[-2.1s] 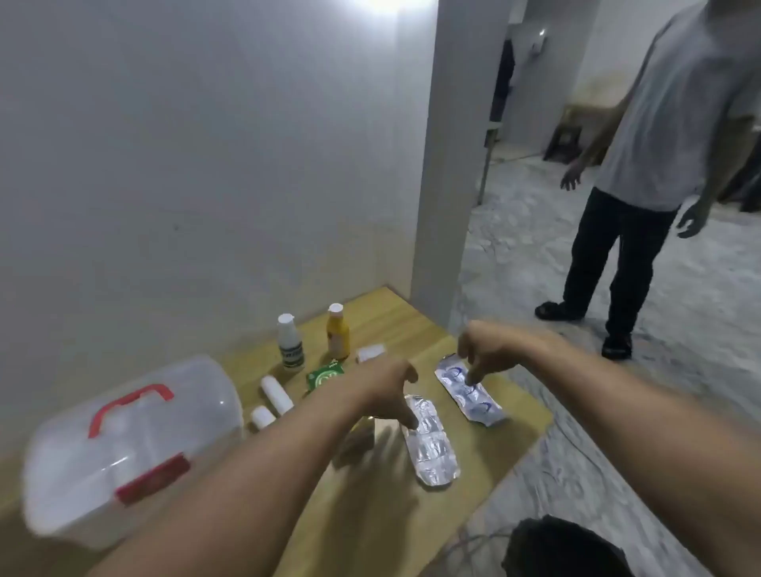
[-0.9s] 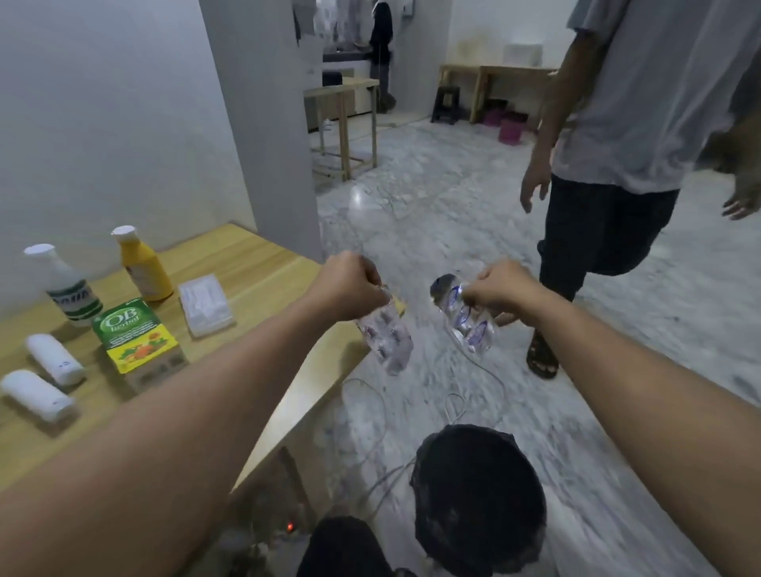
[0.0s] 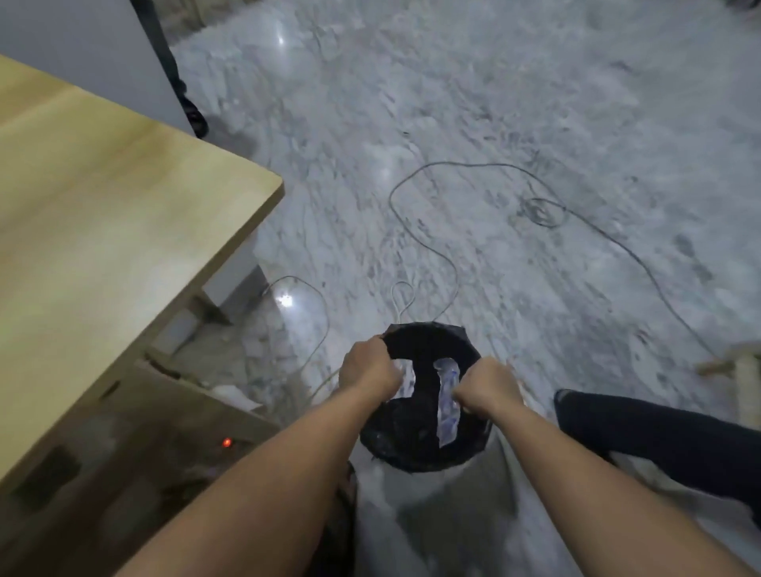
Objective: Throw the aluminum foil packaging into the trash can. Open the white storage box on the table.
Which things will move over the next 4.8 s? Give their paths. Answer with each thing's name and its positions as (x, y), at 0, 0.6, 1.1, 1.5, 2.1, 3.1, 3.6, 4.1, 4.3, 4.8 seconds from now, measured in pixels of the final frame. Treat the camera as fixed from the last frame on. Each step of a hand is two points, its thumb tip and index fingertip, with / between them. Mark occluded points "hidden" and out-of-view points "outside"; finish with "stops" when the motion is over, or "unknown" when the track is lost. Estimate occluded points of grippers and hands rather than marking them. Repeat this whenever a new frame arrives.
foil pack with purple print: (447, 401) (404, 427) (404, 427) hidden hidden hidden hidden hidden hidden hidden
left hand: (394, 365)/(386, 361) (385, 289)/(359, 279) outside unknown
right hand: (465, 388)/(468, 396) (427, 284)/(431, 289) (176, 121)/(196, 101) unknown

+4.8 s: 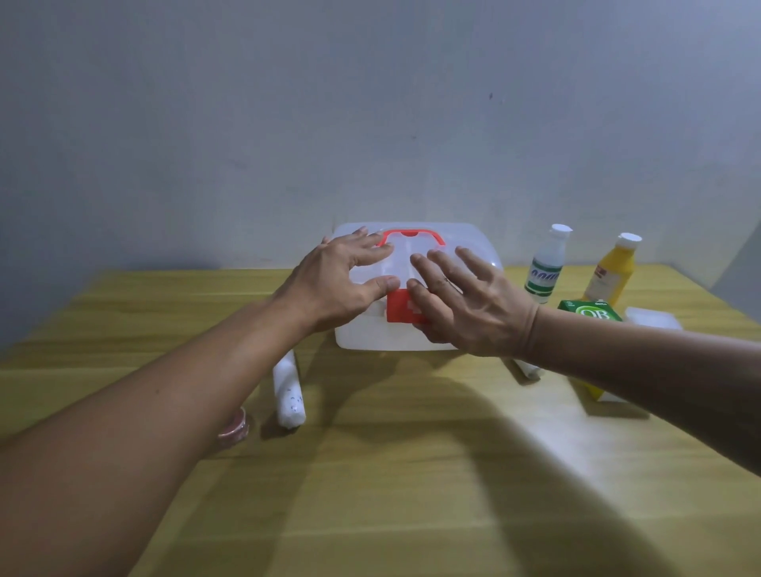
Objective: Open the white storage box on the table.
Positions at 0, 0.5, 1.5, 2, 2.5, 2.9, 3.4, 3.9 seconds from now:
white storage box with red-handled lid: (411, 287) (413, 286) (413, 282) (414, 280) (414, 281) (414, 280) (419, 272) (429, 261)
left hand: (396, 276)/(394, 237) (399, 279)/(395, 238) (370, 219)/(365, 207) (370, 223)/(364, 206) (373, 222)/(365, 205) (373, 221)/(366, 205) (335, 147)/(372, 195) (350, 230)/(366, 205)
right hand: (415, 301)/(421, 271) (424, 299)/(422, 272) (412, 293)/(409, 269) (418, 295)/(412, 261) (419, 289)/(412, 260) (409, 293)/(406, 262) (442, 182)/(444, 179) (454, 94)/(457, 130)

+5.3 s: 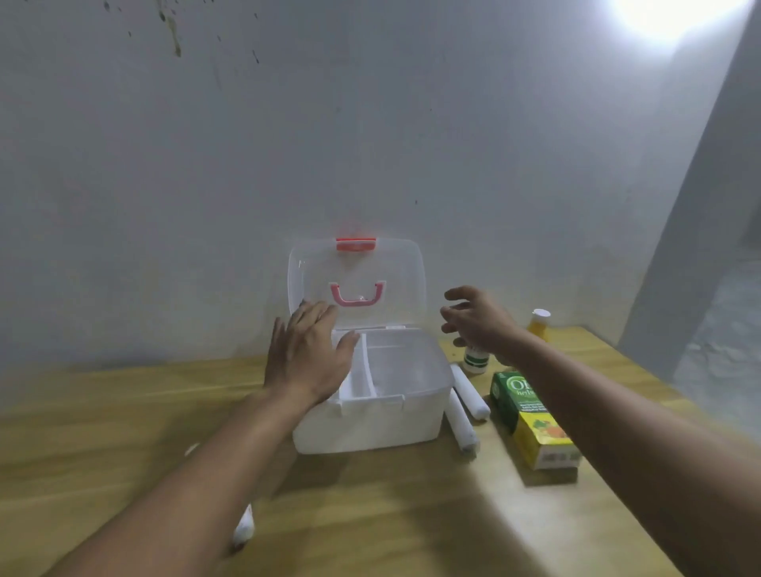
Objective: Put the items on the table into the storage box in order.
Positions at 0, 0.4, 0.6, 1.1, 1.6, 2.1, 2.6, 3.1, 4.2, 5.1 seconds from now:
green and yellow medicine carton: (534, 419) (534, 419) (547, 426) (511, 342) (414, 368) (395, 382) (387, 388) stops
flat white packet: (576, 397) (576, 397) (576, 397) (576, 397) (576, 397) (580, 402) (584, 407) (587, 412) (396, 370) (380, 374)
left hand: (351, 330)/(333, 306) (412, 356)/(391, 331) (398, 335)/(387, 334) (350, 347)/(340, 341) (344, 355)/(337, 329) (345, 354)/(338, 329) (344, 355)/(336, 333) (344, 355)/(337, 337) (344, 355)/(337, 328) (342, 355)/(340, 329)
right hand: (442, 311)/(447, 298) (519, 373)/(533, 378) (515, 423)/(556, 416) (502, 334)/(515, 319) (417, 355)/(406, 336) (399, 380)/(394, 351) (437, 331)/(423, 328) (557, 427)/(588, 411) (418, 377)/(398, 339) (413, 357)/(398, 332)

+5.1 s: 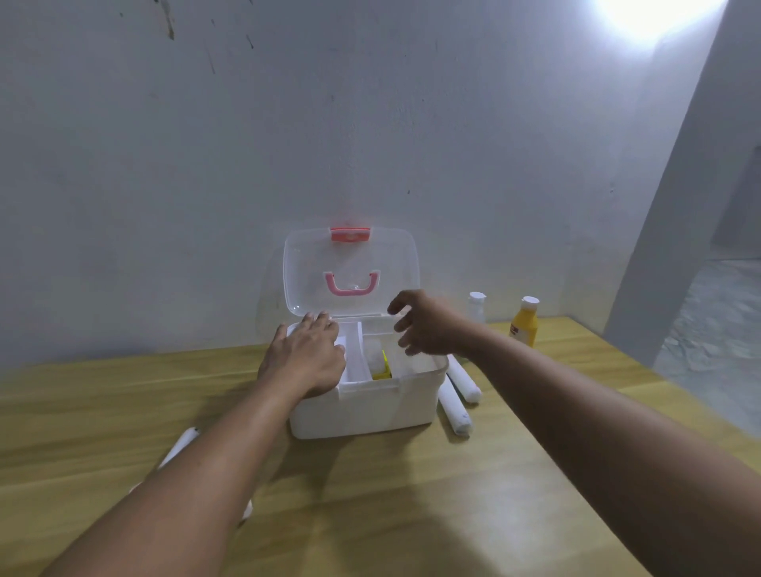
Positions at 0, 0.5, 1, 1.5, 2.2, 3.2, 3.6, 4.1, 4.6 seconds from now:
white bandage roll: (464, 379) (462, 379) (464, 350) (453, 383) (465, 377) (433, 284) (405, 318) (400, 346) (387, 353)
white bandage roll: (454, 407) (454, 407) (454, 407) (459, 416) (460, 388) (438, 305) (418, 333) (413, 355) (406, 359)
right hand: (406, 340)/(391, 317) (462, 388)/(475, 384) (469, 347)/(473, 350) (446, 416)/(460, 386) (471, 399)/(472, 368) (452, 278)/(435, 261) (421, 290)/(399, 294) (411, 321)/(397, 325) (403, 332)/(379, 332)

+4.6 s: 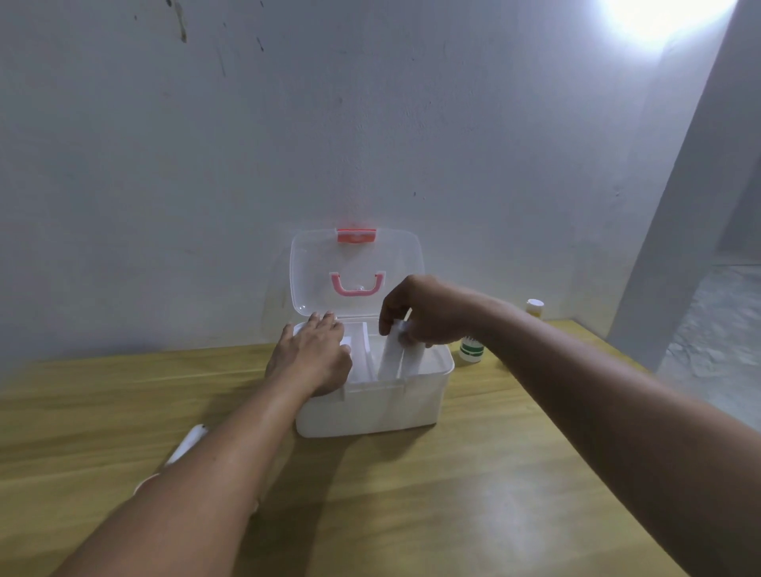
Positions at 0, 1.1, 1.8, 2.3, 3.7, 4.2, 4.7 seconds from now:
white bandage roll: (411, 359) (390, 368) stops
white bottle with green label: (472, 345) hidden hidden hidden (466, 273) (419, 349) (410, 348)
right hand: (409, 332)/(385, 332) (397, 366)/(375, 343) (413, 363)/(395, 349) (393, 350)/(385, 348) (461, 246)/(464, 228) (414, 338)/(409, 320) (402, 338)/(400, 318)

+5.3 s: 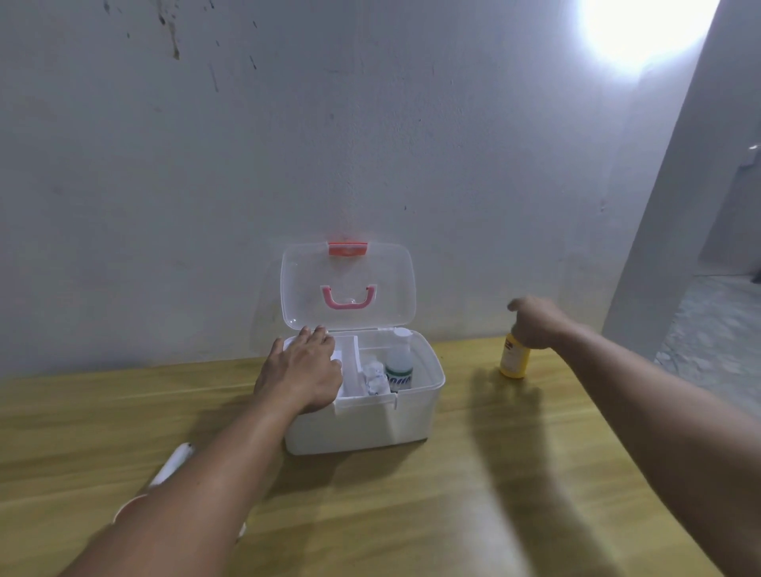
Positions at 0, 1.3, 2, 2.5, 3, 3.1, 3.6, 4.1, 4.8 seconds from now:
yellow bottle with white cap: (516, 350) (403, 372) stops
long white bandage roll: hidden hidden (226, 490) (226, 490) (226, 490) (226, 490) (205, 473) (306, 336) (325, 334)
left hand: (333, 354)/(329, 327) (332, 354)/(329, 328) (282, 347)/(295, 352) (180, 438)/(194, 412) (166, 475)/(175, 438) (187, 467)/(177, 434) (223, 436)/(210, 463) (329, 314)/(327, 320) (341, 317)/(329, 312)
right hand: (519, 324)/(512, 313) (400, 372)/(397, 343) (397, 341)/(372, 334) (326, 432)/(314, 370) (407, 389)/(428, 349) (408, 393)/(426, 353) (409, 395)/(425, 356) (406, 395)/(423, 358) (408, 394)/(418, 366)

